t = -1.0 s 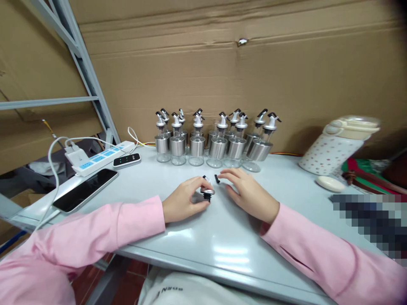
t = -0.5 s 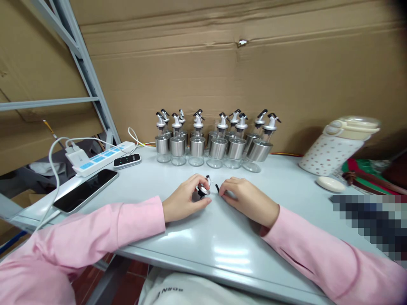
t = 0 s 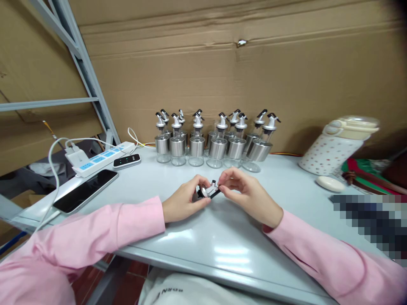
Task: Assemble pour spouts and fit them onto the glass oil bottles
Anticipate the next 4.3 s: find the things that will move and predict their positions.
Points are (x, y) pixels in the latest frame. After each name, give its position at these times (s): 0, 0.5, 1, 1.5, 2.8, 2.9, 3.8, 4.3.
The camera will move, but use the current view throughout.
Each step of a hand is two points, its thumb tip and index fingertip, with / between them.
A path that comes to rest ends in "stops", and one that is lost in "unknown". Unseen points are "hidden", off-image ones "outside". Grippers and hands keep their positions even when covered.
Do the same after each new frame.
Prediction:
silver pour spout: (207, 191) (209, 196) (203, 194) (210, 198) (246, 161) (250, 160) (286, 161) (281, 170)
black spout lever: (215, 193) (220, 194) (214, 190) (222, 191) (259, 148) (262, 146) hidden hidden
steel-sleeved glass oil bottle: (212, 141) (212, 141) hidden hidden hidden hidden (247, 54) (237, 198)
left hand: (209, 200)/(210, 189) (211, 207)/(214, 183) (209, 201)/(214, 182) (209, 205)/(215, 183) (208, 118)/(214, 107) (209, 122)/(217, 113) (262, 18)/(237, 4) (266, 164)/(235, 147)
right hand: (221, 188)/(222, 185) (219, 185)/(220, 182) (219, 188)/(216, 182) (228, 198)/(222, 184) (254, 151)/(242, 158) (258, 148)/(247, 157) (280, 141)/(281, 163) (289, 147)/(284, 155)

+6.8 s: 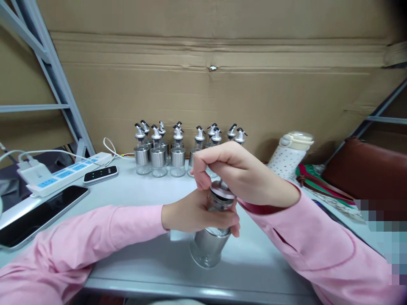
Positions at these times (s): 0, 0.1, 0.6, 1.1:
silver pour spout: (222, 191) (221, 196) (224, 200) (213, 173)
steel-sleeved glass oil bottle: (211, 236) (210, 238) (211, 239) (205, 212)
left hand: (240, 224)/(230, 224) (238, 223)/(229, 228) (239, 220)/(230, 231) (225, 191)/(223, 174)
right hand: (219, 171)/(214, 191) (221, 177)/(215, 197) (220, 180)/(225, 195) (216, 154)/(217, 127)

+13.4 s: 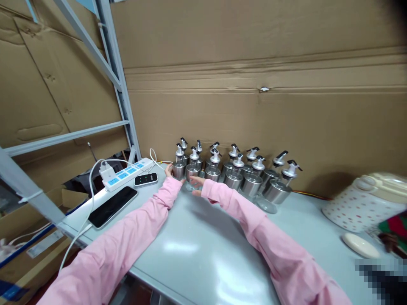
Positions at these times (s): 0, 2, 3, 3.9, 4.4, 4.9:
steel-sleeved glass oil bottle: (179, 171) (230, 215) (223, 223) (191, 173) (179, 169) (182, 169)
silver pour spout: (179, 151) (239, 190) (235, 194) (282, 192) (261, 194) (252, 194)
black spout lever: (179, 145) (241, 182) (237, 185) (290, 188) (268, 189) (258, 190)
left hand: (186, 178)/(171, 164) (214, 232)/(218, 205) (217, 240)/(221, 211) (194, 188)/(185, 174) (180, 176)/(173, 166) (183, 175)/(177, 165)
right hand: (188, 186)/(186, 179) (259, 178)/(256, 163) (229, 196)/(229, 187) (286, 192)/(272, 189) (259, 193)/(256, 189) (248, 197)/(247, 187)

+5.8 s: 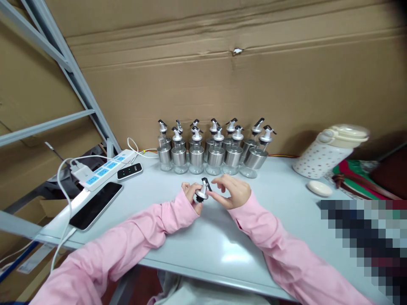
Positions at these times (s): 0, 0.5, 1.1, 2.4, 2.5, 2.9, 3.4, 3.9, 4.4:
silver pour spout: (202, 192) (203, 204) (206, 211) (203, 221) (203, 221) (203, 221) (202, 214) (201, 207) (200, 207)
black spout lever: (207, 183) (206, 194) (210, 200) (205, 210) (205, 210) (205, 209) (209, 204) (228, 188) (230, 188)
left hand: (203, 204)/(203, 193) (214, 211)/(201, 207) (216, 221)/(204, 212) (205, 227)/(199, 222) stops
right hand: (208, 190)/(210, 185) (203, 199)/(207, 191) (204, 200)/(212, 200) (199, 217)/(209, 207) (199, 215)/(209, 207) (198, 214)/(208, 207) (207, 189)/(209, 198) (230, 181)/(233, 186) (232, 183)/(234, 185)

